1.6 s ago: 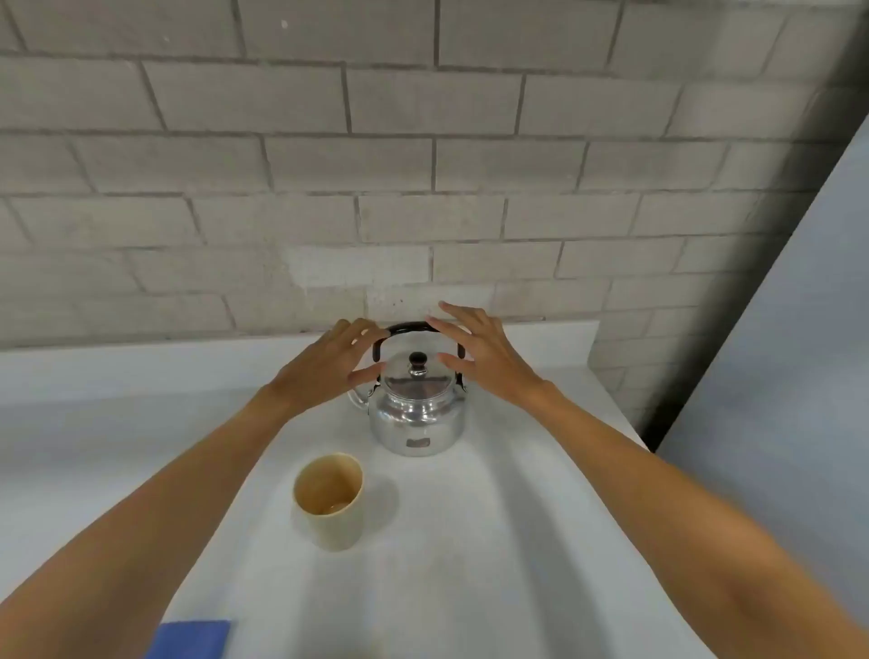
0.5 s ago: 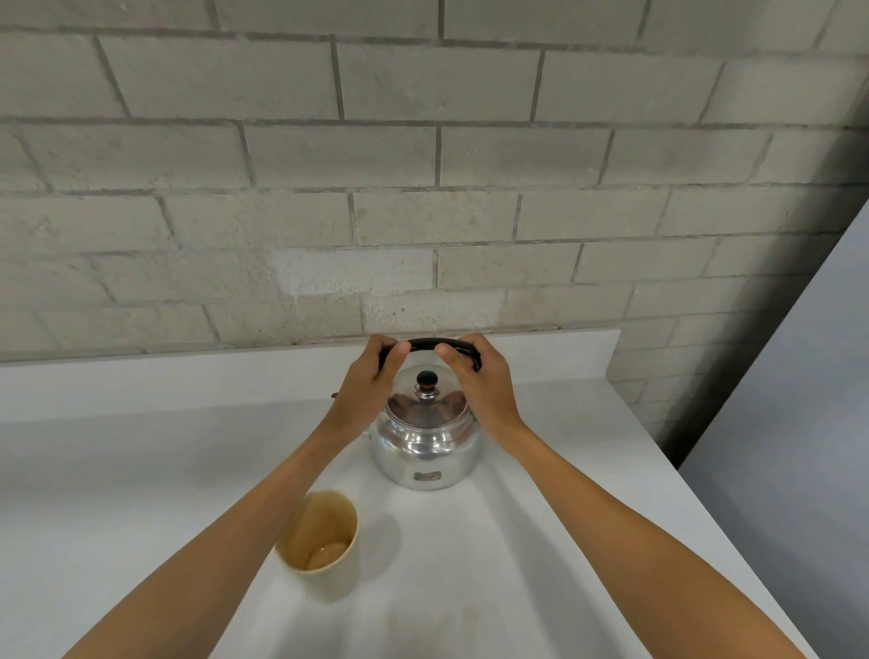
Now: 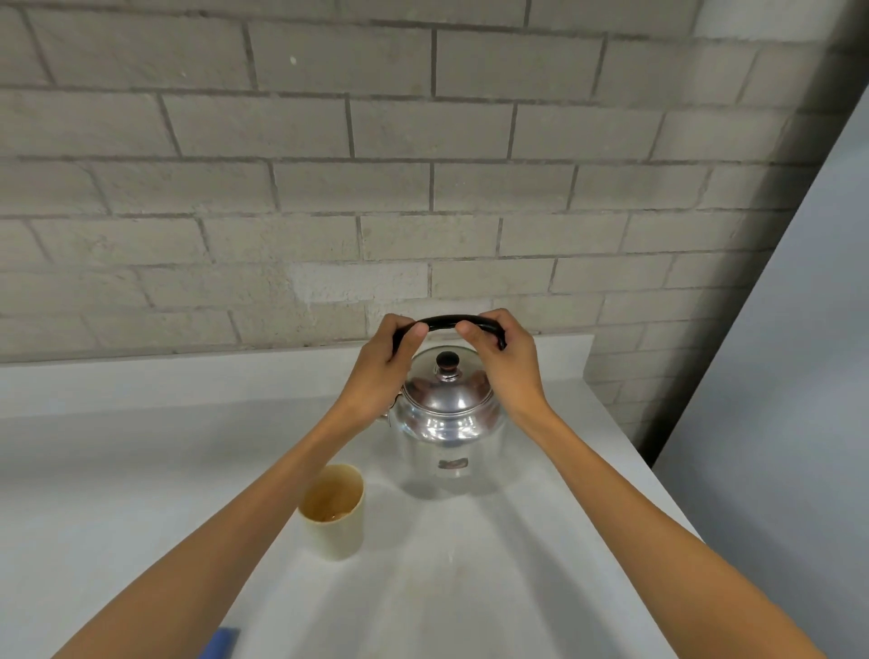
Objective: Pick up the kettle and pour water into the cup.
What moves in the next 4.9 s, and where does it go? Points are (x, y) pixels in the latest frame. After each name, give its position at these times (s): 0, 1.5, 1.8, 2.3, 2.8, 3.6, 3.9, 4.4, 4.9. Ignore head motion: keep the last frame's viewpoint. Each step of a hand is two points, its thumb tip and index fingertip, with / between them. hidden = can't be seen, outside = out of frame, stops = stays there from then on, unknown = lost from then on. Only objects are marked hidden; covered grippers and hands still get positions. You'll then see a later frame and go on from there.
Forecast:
silver kettle with black handle: (449, 419) (473, 494) (478, 488) (484, 483) (493, 475) (497, 470) (499, 469) (484, 478) (468, 450)
left hand: (421, 324)/(420, 335) (354, 537)/(326, 469) (354, 535)/(328, 472) (353, 533)/(328, 473) (354, 533)/(328, 475) (355, 533)/(328, 474) (355, 533)/(328, 474) (355, 534)/(328, 474) (308, 439)/(311, 409)
right hand: (459, 321)/(466, 329) (420, 384)/(433, 377) (418, 377)/(435, 371) (422, 373)/(436, 363) (423, 368)/(440, 361) (418, 366)/(437, 357) (415, 370)/(430, 358) (434, 360)/(445, 357) (471, 312)/(479, 325)

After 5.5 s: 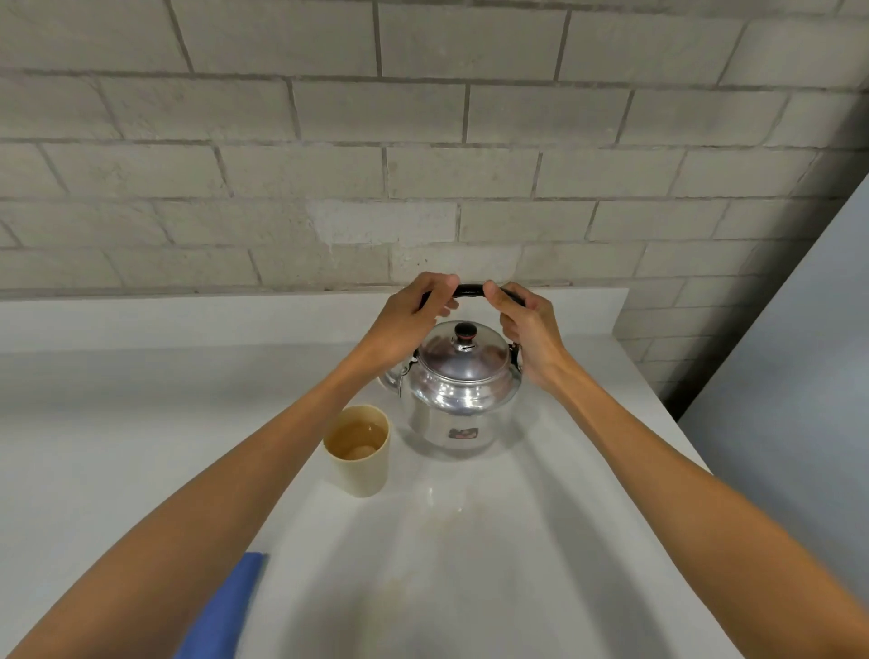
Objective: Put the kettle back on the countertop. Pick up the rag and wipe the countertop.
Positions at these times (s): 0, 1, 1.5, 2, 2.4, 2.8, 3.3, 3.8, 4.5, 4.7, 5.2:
silver kettle with black handle: (462, 389) (446, 368) stops
folded blue rag: (224, 617) (224, 617) (224, 617) (224, 617) (224, 617) (224, 617) (211, 640) (295, 631) (350, 625) outside (466, 584)
left hand: (452, 278)/(459, 290) (438, 286)/(432, 303) (447, 310)/(428, 271) (415, 405)/(403, 393) (349, 552)/(342, 560) outside/(208, 648) outside outside (241, 627)/(260, 573) (278, 625)/(282, 573) (284, 631)/(286, 574)
right hand: (483, 286)/(487, 302) (461, 289)/(467, 306) (462, 287)/(466, 252) (473, 366)/(461, 369) (403, 486)/(395, 514) (309, 545)/(321, 586) (218, 572)/(238, 557) (295, 570)/(295, 554) (300, 633)/(323, 563) outside/(320, 605) (417, 595)/(420, 530)

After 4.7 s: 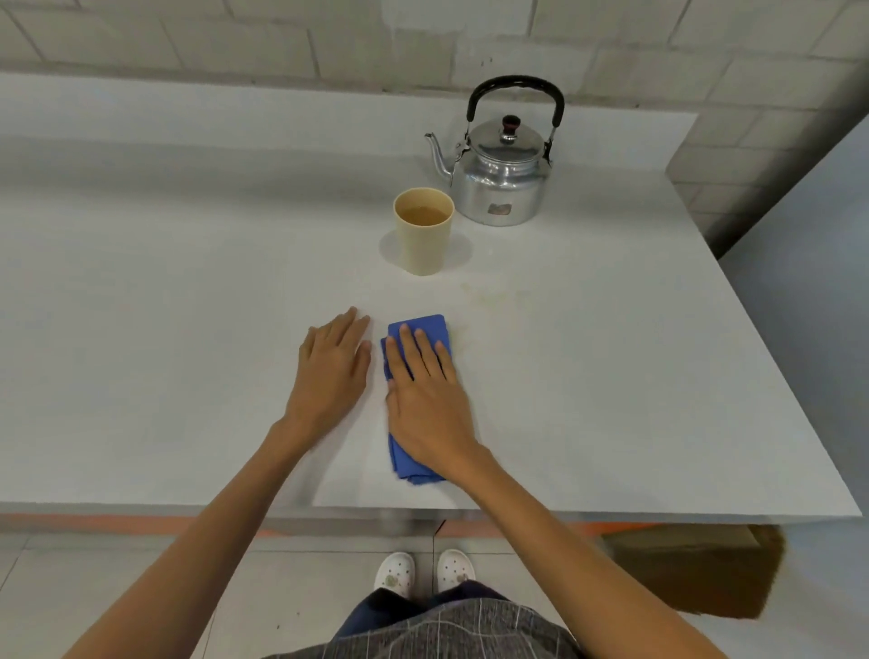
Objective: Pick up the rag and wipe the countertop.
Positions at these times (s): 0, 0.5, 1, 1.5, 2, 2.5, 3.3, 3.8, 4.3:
folded blue rag: (420, 398) (498, 360) (457, 400) (555, 336) (451, 391) (552, 371) (334, 362) (326, 354) (323, 356)
left hand: (363, 342)/(362, 313) (367, 347)/(365, 315) (368, 347)/(364, 315) (367, 348)/(365, 316) (367, 348)/(365, 316) (366, 347)/(365, 318) (316, 391)/(289, 383) (300, 393)/(295, 399) (307, 397)/(291, 407)
right hand: (393, 379)/(395, 332) (468, 339)/(472, 298) (431, 386)/(422, 340) (528, 317)/(525, 282) (427, 382)/(413, 338) (516, 347)/(514, 306) (341, 294)/(332, 285) (345, 286)/(346, 289) (340, 290)/(353, 287)

